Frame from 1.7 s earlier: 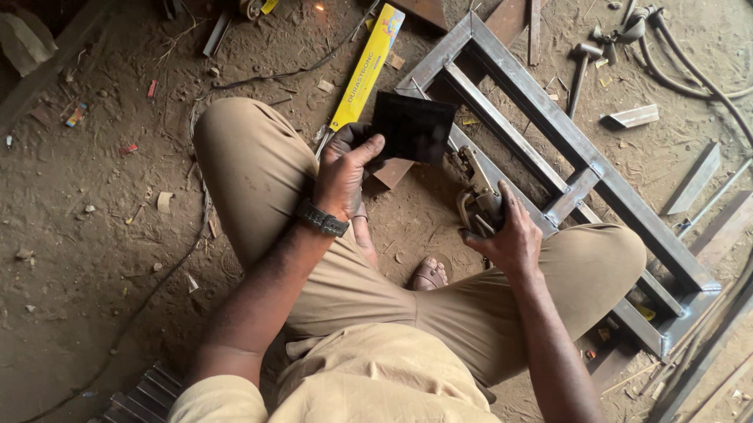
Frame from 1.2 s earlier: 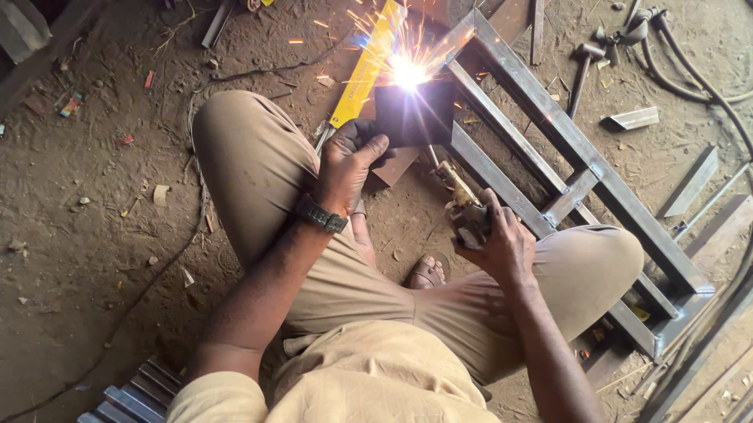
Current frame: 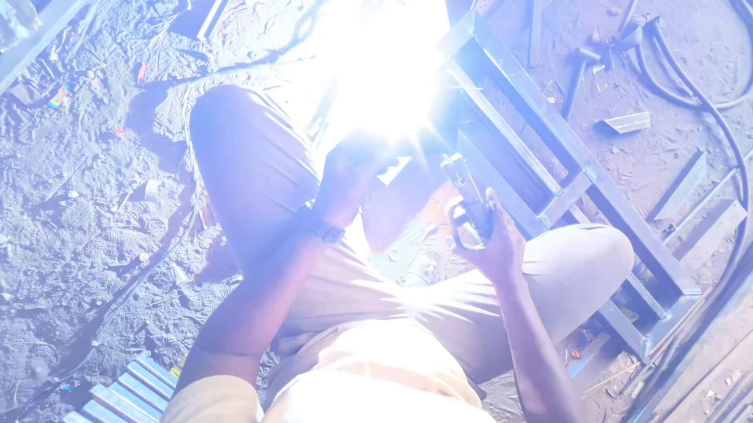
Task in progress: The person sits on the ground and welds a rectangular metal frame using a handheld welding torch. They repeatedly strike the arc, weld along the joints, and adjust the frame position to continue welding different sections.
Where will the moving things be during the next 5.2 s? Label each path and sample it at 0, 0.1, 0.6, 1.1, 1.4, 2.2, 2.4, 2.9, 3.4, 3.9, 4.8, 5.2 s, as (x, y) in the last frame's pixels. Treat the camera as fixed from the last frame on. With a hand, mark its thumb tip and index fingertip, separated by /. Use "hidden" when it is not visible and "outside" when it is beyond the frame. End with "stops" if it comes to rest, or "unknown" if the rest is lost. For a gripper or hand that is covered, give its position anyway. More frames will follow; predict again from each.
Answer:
dark rectangular welding glass: (412, 118) (412, 118) (410, 116) (345, 86) (394, 103) (358, 87) (367, 91) (413, 123) (359, 89) (408, 115) (392, 100) (417, 121)
left hand: (385, 152)/(389, 144) (385, 154)/(387, 141) (375, 149)/(378, 142) (343, 128)/(337, 115) (369, 138)/(369, 125) (351, 132)/(348, 118) (355, 133)/(353, 117) (382, 150)/(386, 136) (348, 131)/(347, 120) (379, 144)/(380, 130) (368, 134)/(369, 122) (384, 145)/(386, 132)

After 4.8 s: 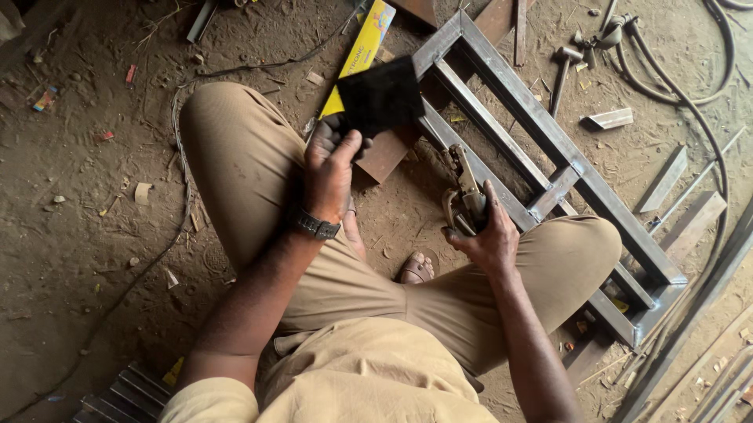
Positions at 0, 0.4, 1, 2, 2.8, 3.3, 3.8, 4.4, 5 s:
dark rectangular welding glass: (380, 96) (406, 117) (373, 93) (367, 90) (367, 91) (385, 99) (389, 103) (388, 96) (379, 93)
left hand: (357, 131)/(357, 119) (373, 142)/(375, 129) (352, 129)/(351, 117) (347, 130)/(346, 118) (350, 128)/(347, 118) (361, 133)/(361, 120) (365, 133)/(365, 122) (362, 133)/(364, 118) (360, 130)/(358, 117)

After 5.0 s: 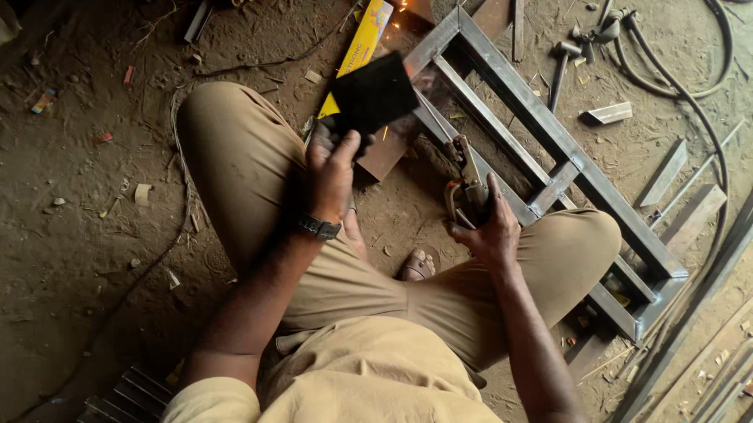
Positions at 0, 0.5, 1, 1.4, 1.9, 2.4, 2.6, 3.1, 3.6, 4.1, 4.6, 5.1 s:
dark rectangular welding glass: (374, 94) (382, 98) (410, 119) (348, 88) (407, 116) (366, 97) (363, 94) (412, 121) (369, 94) (418, 123) (377, 95) (412, 120)
left hand: (356, 131)/(354, 119) (359, 136)/(359, 123) (376, 150)/(375, 140) (340, 130)/(338, 122) (372, 145)/(374, 130) (351, 134)/(351, 123) (350, 132)/(349, 122) (381, 151)/(381, 132) (354, 133)/(353, 120) (384, 152)/(384, 133) (358, 134)/(358, 123) (380, 149)/(381, 132)

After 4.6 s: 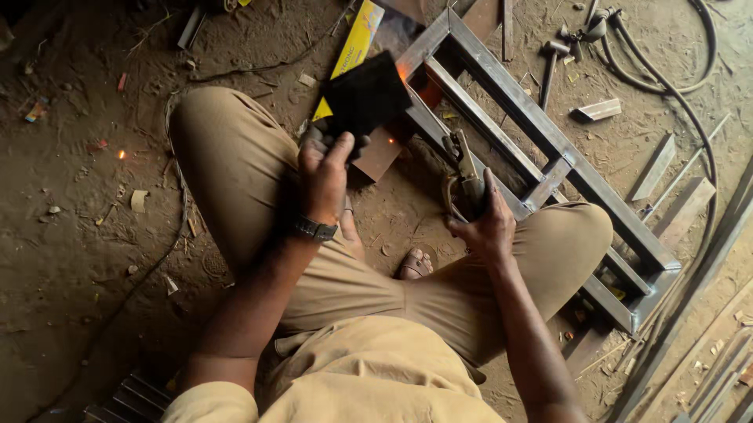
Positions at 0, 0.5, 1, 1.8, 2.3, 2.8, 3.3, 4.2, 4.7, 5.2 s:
dark rectangular welding glass: (367, 94) (403, 118) (395, 112) (407, 122) (398, 115) (322, 85) (381, 111) (338, 90) (398, 120) (390, 119)
left hand: (350, 134)/(349, 122) (372, 148)/(373, 131) (365, 143)/(365, 140) (374, 150)/(373, 132) (363, 147)/(361, 131) (315, 129)/(312, 121) (356, 142)/(355, 128) (329, 133)/(322, 121) (365, 146)/(364, 130) (361, 144)/(361, 131)
right hand: (449, 220)/(491, 165) (445, 222)/(488, 169) (445, 217)/(490, 167) (445, 222)/(490, 169) (445, 216)/(489, 166) (441, 217)/(480, 161) stops

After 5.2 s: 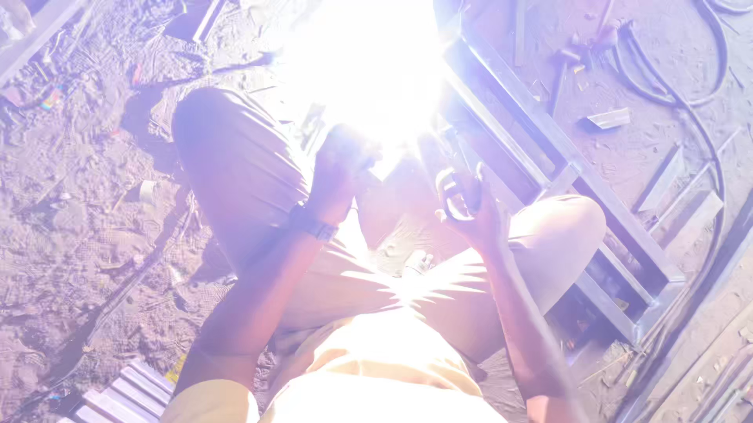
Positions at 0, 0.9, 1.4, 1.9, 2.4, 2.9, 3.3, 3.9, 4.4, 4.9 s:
dark rectangular welding glass: (398, 120) (404, 120) (357, 91) (381, 105) (399, 85) (410, 20) (407, 9) (410, 11) (488, 50) (493, 56)
welding electrode holder with rod: (458, 175) (456, 174) (461, 169) (457, 172) (530, 125) (525, 84) (526, 93) (517, 86) stops
left hand: (367, 144)/(368, 130) (369, 145)/(370, 128) (339, 130)/(335, 117) (357, 139)/(357, 124) (378, 119)/(384, 109) (391, 58)/(383, 43) (388, 52)/(379, 41) (394, 53)/(387, 39) (444, 75)/(448, 54) (448, 79)/(453, 59)
right hand: (442, 217)/(484, 163) (441, 216)/(482, 163) (445, 213)/(487, 160) (441, 217)/(482, 161) (487, 166)/(541, 125) (488, 122)/(541, 90) (487, 131)/(549, 99) (482, 126)/(540, 95) stops

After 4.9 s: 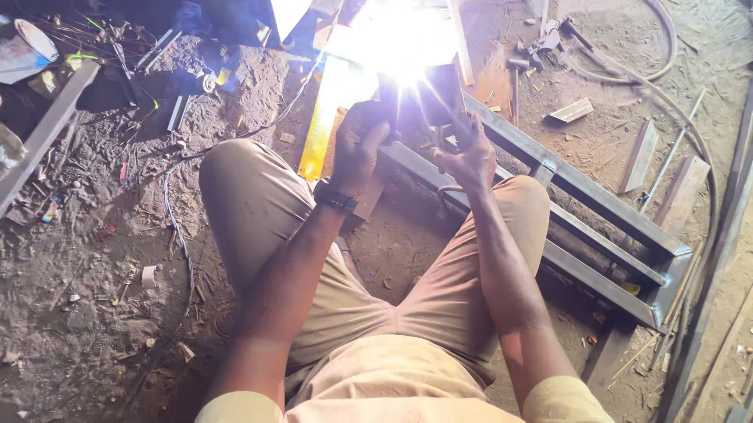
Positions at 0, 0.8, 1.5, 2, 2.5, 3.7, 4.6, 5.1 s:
dark rectangular welding glass: (418, 96) (340, 77) (416, 97) (411, 94) (338, 75) (339, 77) (411, 98) (338, 70)
left hand: (385, 124)/(384, 107) (335, 110)/(329, 105) (386, 123)/(383, 106) (382, 121)/(378, 109) (334, 108)/(326, 102) (334, 111)/(326, 105) (381, 124)/(379, 110) (333, 106)/(326, 99)

